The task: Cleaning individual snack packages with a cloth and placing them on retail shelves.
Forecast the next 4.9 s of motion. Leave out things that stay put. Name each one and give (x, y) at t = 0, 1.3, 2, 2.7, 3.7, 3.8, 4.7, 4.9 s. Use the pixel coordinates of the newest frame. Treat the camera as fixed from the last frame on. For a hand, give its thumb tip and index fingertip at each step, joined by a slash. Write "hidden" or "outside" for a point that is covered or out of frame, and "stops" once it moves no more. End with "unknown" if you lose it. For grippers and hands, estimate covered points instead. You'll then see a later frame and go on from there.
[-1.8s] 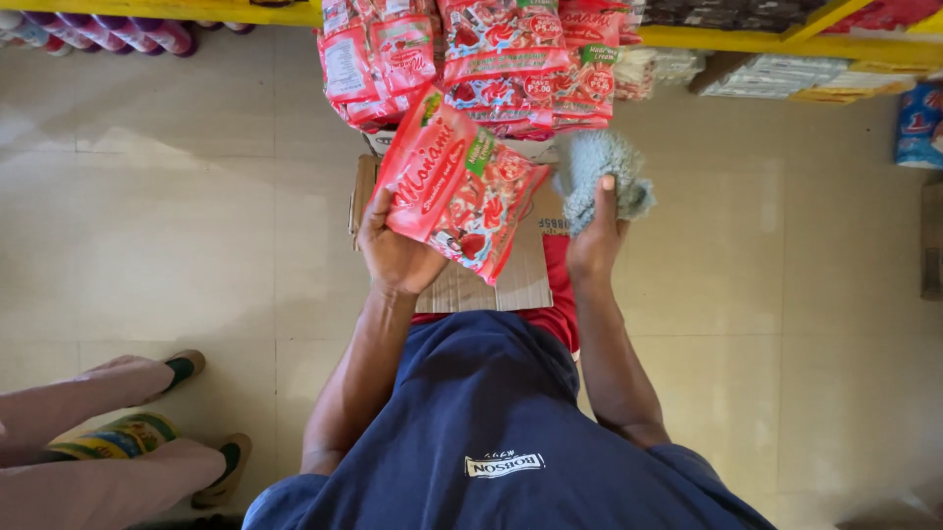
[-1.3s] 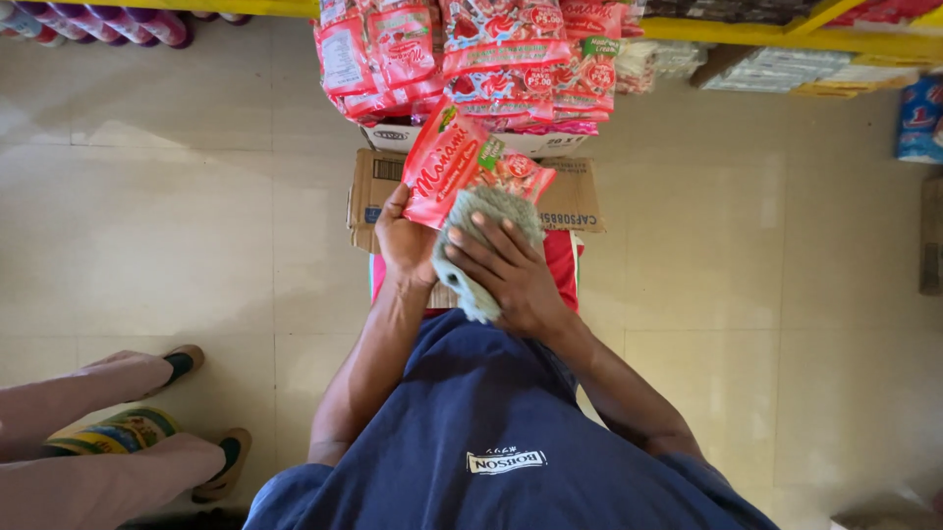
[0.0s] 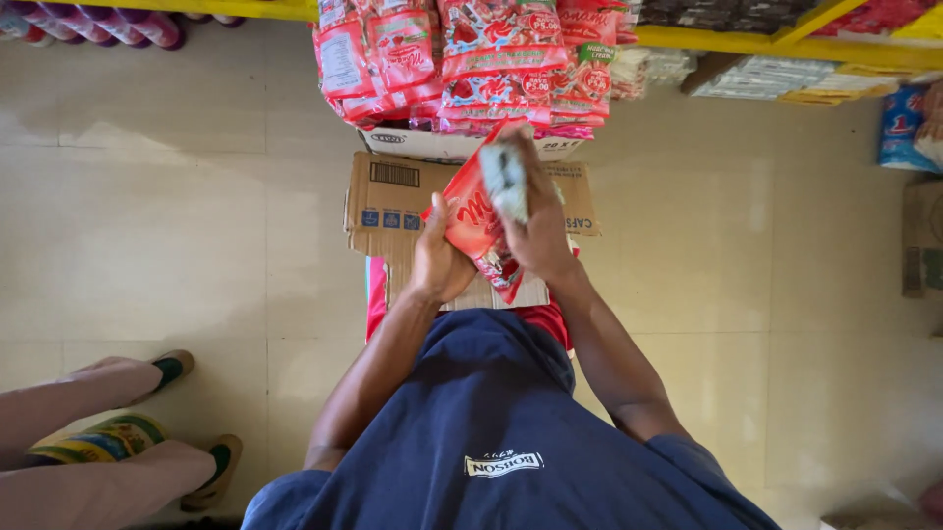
red Monami candy bag: (477, 211) (488, 257) (487, 254) (487, 289) (483, 249) (496, 261) (468, 210) (485, 254)
grey-green cloth: (505, 177) (553, 186) (562, 186) (474, 202) (572, 189) (559, 191) (504, 235) (524, 197)
left hand: (433, 194)/(489, 181) (471, 223)/(481, 242) (448, 243)/(455, 237) (463, 279)/(482, 269) (392, 267)/(464, 190) (407, 256)/(488, 220) (473, 247)/(477, 209) (454, 218)/(488, 222)
right hand: (505, 202)/(499, 143) (542, 204)/(536, 188) (575, 193)/(559, 205) (473, 216)/(476, 218) (542, 201)/(551, 181) (524, 235)/(538, 204) (477, 262)/(480, 204) (494, 217)/(511, 168)

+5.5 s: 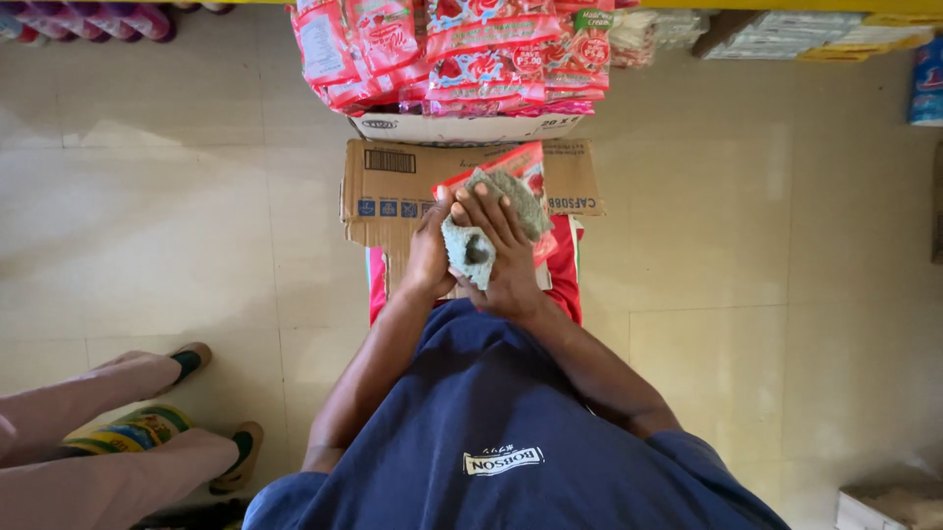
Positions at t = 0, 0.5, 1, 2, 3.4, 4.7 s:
red Monami candy bag: (508, 168) (479, 222) (483, 213) (550, 201) (475, 207) (488, 218)
grey-green cloth: (486, 228) (542, 170) (580, 196) (474, 229) (579, 159) (526, 193)
left hand: (437, 193)/(464, 195) (416, 179)/(465, 174) (383, 207)/(449, 168) (448, 198)/(459, 201) (414, 187)/(422, 193) (442, 195)/(450, 198)
right hand: (447, 265)/(454, 204) (513, 173)/(518, 154) (560, 205)/(557, 187) (464, 258)/(456, 185) (576, 156)/(589, 144) (540, 197)/(548, 157)

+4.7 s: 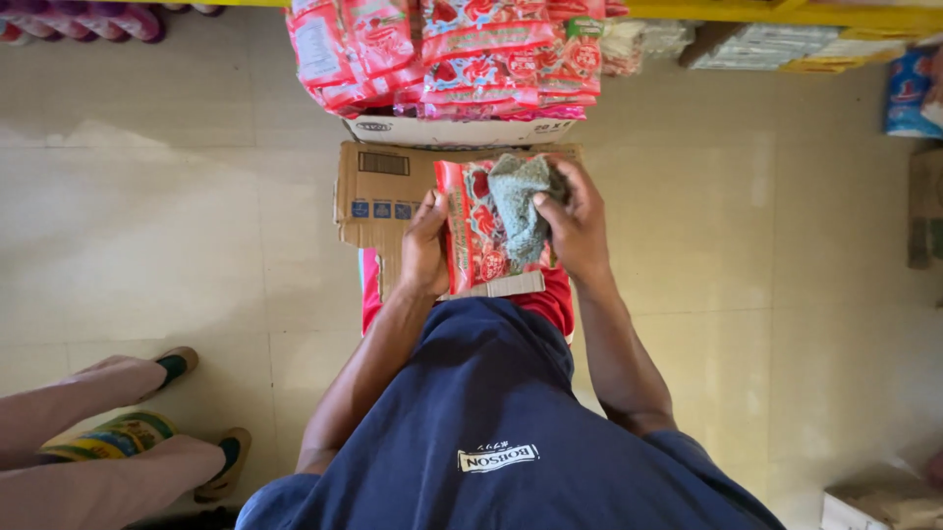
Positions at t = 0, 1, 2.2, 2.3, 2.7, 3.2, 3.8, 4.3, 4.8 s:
red Monami candy bag: (483, 224) (459, 212) (450, 221) (517, 161) (450, 225) (465, 192) (466, 212) (447, 175) (458, 191)
grey-green cloth: (522, 199) (504, 182) (484, 169) (474, 196) (478, 163) (580, 157) (493, 138) (481, 193) (502, 147)
left hand: (438, 201)/(446, 203) (425, 199)/(438, 190) (427, 198)/(437, 180) (420, 194)/(430, 173) (422, 198)/(432, 175) (396, 185)/(416, 166) (407, 196)/(426, 177) (406, 184)/(420, 166) (397, 183)/(414, 161)
right hand: (535, 203)/(542, 163) (462, 227)/(479, 160) (458, 217)/(453, 161) (431, 252)/(428, 191) (454, 200)/(454, 150) (579, 180)/(596, 152) (494, 147)/(494, 112) (460, 205)/(462, 163) (498, 162)/(508, 119)

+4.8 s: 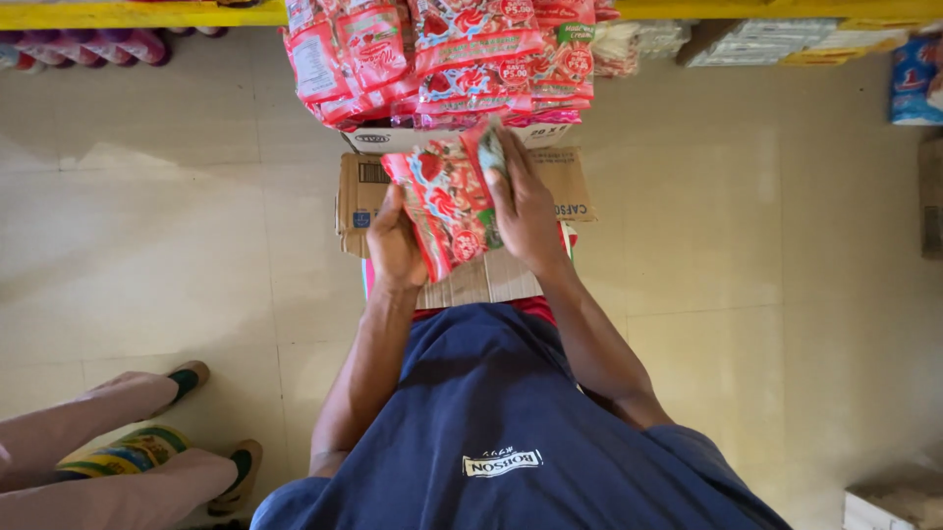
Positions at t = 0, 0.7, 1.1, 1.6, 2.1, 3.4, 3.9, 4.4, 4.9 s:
red Monami candy bag: (454, 199) (480, 229) (487, 168) (473, 228) (461, 171) (439, 182) (444, 184) (461, 155) (448, 193)
grey-green cloth: (494, 155) (543, 179) (466, 224) (504, 178) (487, 213) (507, 179) (524, 186) (473, 195) (519, 184)
left hand: (394, 193)/(410, 171) (445, 247)/(447, 225) (473, 239)/(468, 221) (466, 250)/(469, 225) (457, 219)/(451, 195) (420, 204)/(422, 188) (416, 205)/(419, 189) (452, 225)/(457, 205) (433, 224)/(424, 203)
right hand: (490, 170)/(498, 126) (526, 216)/(535, 181) (438, 260)/(442, 203) (496, 185)/(506, 190) (459, 248)/(472, 189) (507, 213)/(519, 154) (521, 189)/(514, 180) (450, 238)/(443, 183) (518, 182)/(511, 197)

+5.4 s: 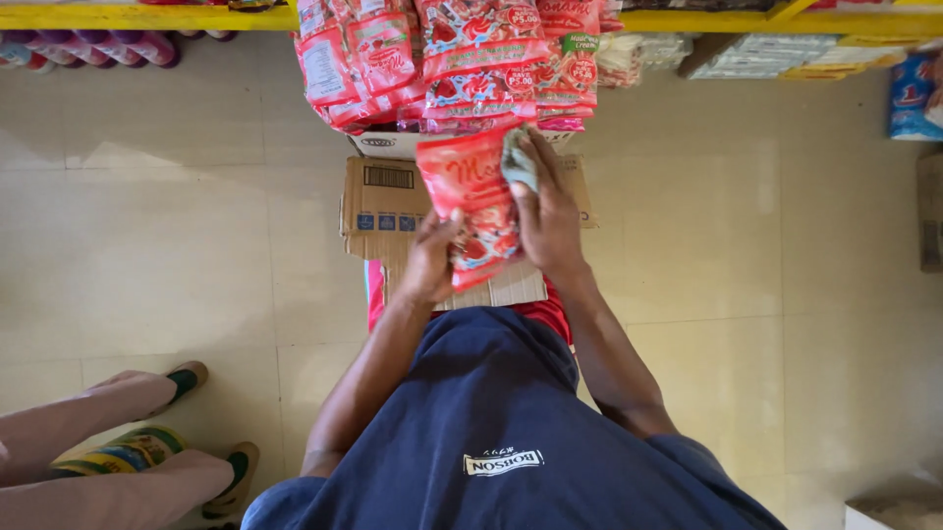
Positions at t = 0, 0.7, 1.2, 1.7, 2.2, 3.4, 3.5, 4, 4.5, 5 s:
red Monami candy bag: (474, 206) (456, 189) (469, 169) (479, 249) (477, 213) (472, 182) (466, 184) (446, 213) (458, 194) (461, 178)
grey-green cloth: (519, 158) (478, 277) (490, 206) (498, 185) (522, 173) (469, 226) (469, 236) (485, 169) (536, 220) (492, 237)
left hand: (457, 213)/(463, 200) (420, 203)/(432, 192) (458, 222)/(472, 209) (459, 241)/(466, 248) (442, 218)/(458, 209) (374, 200)/(462, 188) (386, 195)/(447, 186) (430, 214)/(452, 204) (404, 199)/(430, 187) (467, 207)/(460, 174)
right hand: (517, 181)/(519, 137) (494, 296)/(486, 299) (464, 248)/(457, 199) (493, 194)/(492, 190) (517, 190)/(522, 150) (429, 284)/(423, 243) (433, 307)/(424, 267) (456, 211)/(450, 161) (504, 223)/(514, 219) (486, 237)/(485, 216)

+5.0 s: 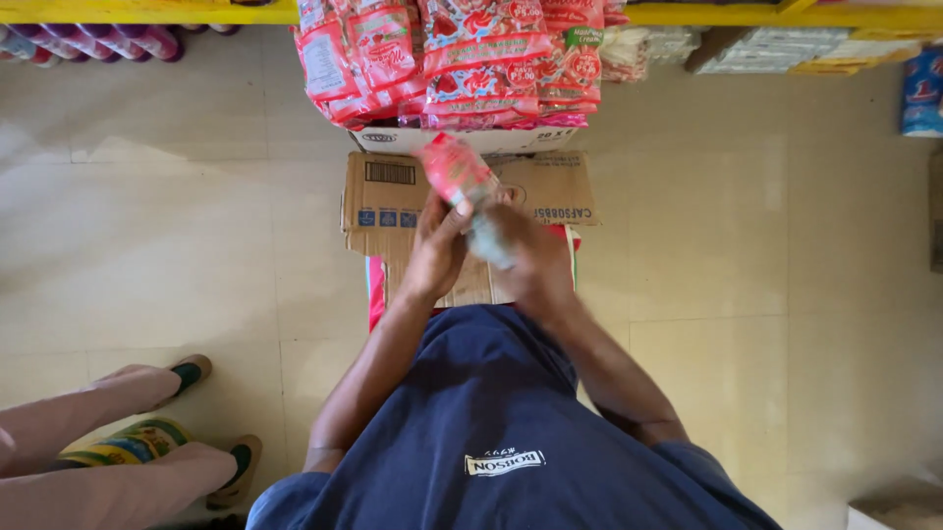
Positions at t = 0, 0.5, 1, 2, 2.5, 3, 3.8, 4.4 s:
red Monami candy bag: (461, 177) (459, 208) (480, 268) (486, 240) (478, 178) (442, 184) (460, 213) (467, 206)
grey-green cloth: (492, 237) (498, 209) (471, 196) (560, 169) (474, 221) (519, 243) (493, 154) (527, 147)
left hand: (467, 206)/(461, 173) (464, 237)/(457, 205) (451, 291)/(478, 245) (448, 230)/(474, 214) (400, 181)/(454, 181) (347, 173)/(395, 157) (451, 251)/(448, 206) (442, 238)/(452, 193)
right hand: (487, 237)/(486, 216) (485, 231)/(502, 186) (466, 209)/(474, 204) (594, 158)/(580, 154) (435, 279)/(424, 232) (553, 250)/(545, 257) (485, 171)/(496, 121) (523, 163)/(518, 128)

